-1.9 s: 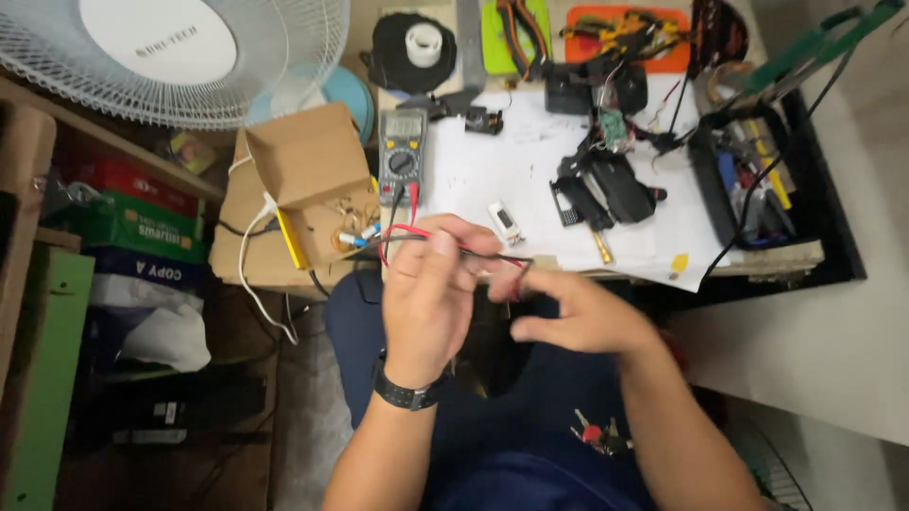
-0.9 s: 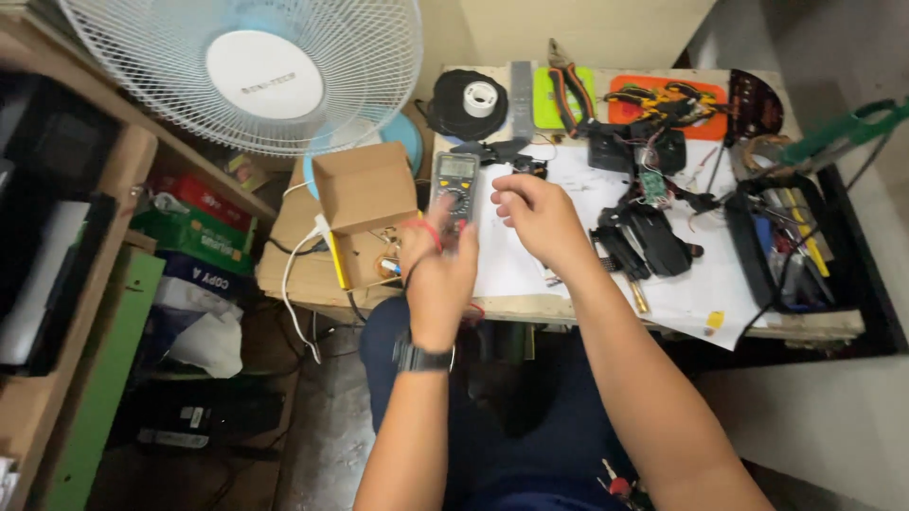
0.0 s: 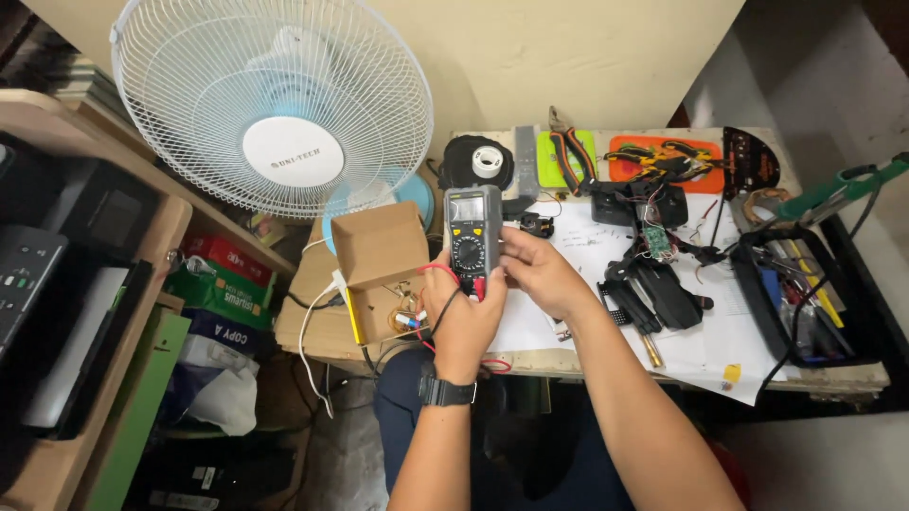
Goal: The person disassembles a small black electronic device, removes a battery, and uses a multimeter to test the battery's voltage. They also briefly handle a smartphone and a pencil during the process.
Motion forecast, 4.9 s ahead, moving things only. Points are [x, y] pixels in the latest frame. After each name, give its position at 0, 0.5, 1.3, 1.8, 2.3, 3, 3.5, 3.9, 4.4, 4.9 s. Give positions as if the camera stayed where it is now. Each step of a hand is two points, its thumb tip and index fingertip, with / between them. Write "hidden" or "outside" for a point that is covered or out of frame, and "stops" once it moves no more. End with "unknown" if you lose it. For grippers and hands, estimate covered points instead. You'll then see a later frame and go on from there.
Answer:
grey digital multimeter: [473, 238] [481, 237] [466, 220] [464, 228] [453, 240] [472, 244] [486, 251] stops
red test probe with lead: [435, 270] [441, 268] [472, 329] [470, 333] [458, 340] [482, 347] [409, 304] [429, 321] [419, 347] [455, 408]
black test probe with lead: [446, 305] [452, 307] [420, 270] [415, 276] [407, 295] [437, 291] [397, 318] [412, 339] [412, 361] [430, 378]
left hand: [497, 275]/[452, 249] [503, 278]/[460, 249] [467, 249]/[458, 242] [457, 248]/[462, 254] [486, 282]/[450, 256] [506, 292]/[452, 266] [427, 300]/[429, 294] [441, 329]/[442, 320] [439, 344]/[440, 339] [420, 344]/[437, 337]
right hand: [497, 264]/[481, 226] [506, 251]/[490, 231] [495, 257]/[484, 213] [486, 267]/[472, 234] [513, 248]/[490, 250] [499, 251]/[485, 252] [521, 249]/[510, 248] [468, 308]/[466, 308] [464, 312]/[475, 313] [451, 321]/[446, 319]

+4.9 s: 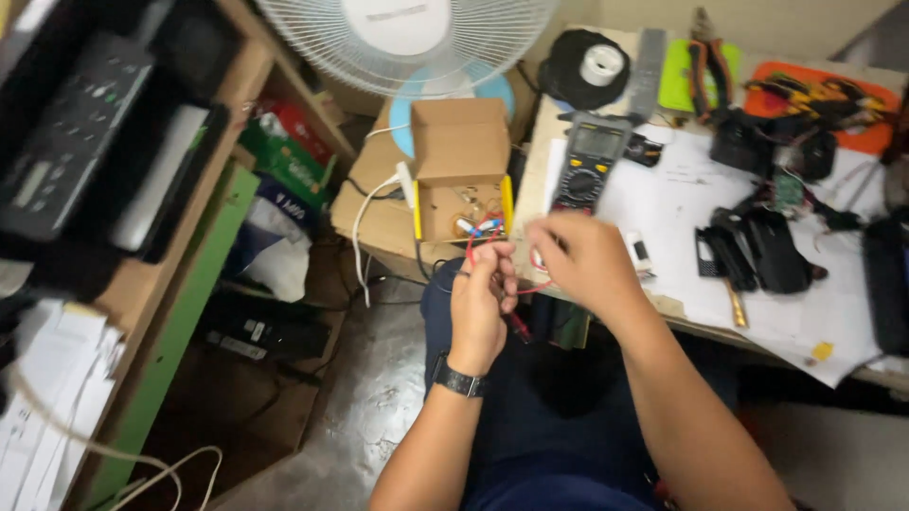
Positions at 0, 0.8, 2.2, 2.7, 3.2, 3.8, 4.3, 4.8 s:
red test probe with lead: [514, 321] [610, 296] [595, 273] [610, 278] [610, 281] [610, 279] [619, 285] [619, 283]
black test probe with lead: [494, 287] [624, 314] [699, 307] [697, 314] stops
left hand: [491, 251]/[509, 248] [597, 274]/[619, 260] [620, 275]/[616, 268] [633, 282]/[629, 275] [631, 283]/[629, 276] [632, 281]/[631, 274] [640, 284]/[639, 280] [641, 284]/[640, 278]
right hand: [533, 233]/[527, 230] [640, 327]/[631, 308] [673, 287]/[679, 282] [667, 291]/[668, 287] stops

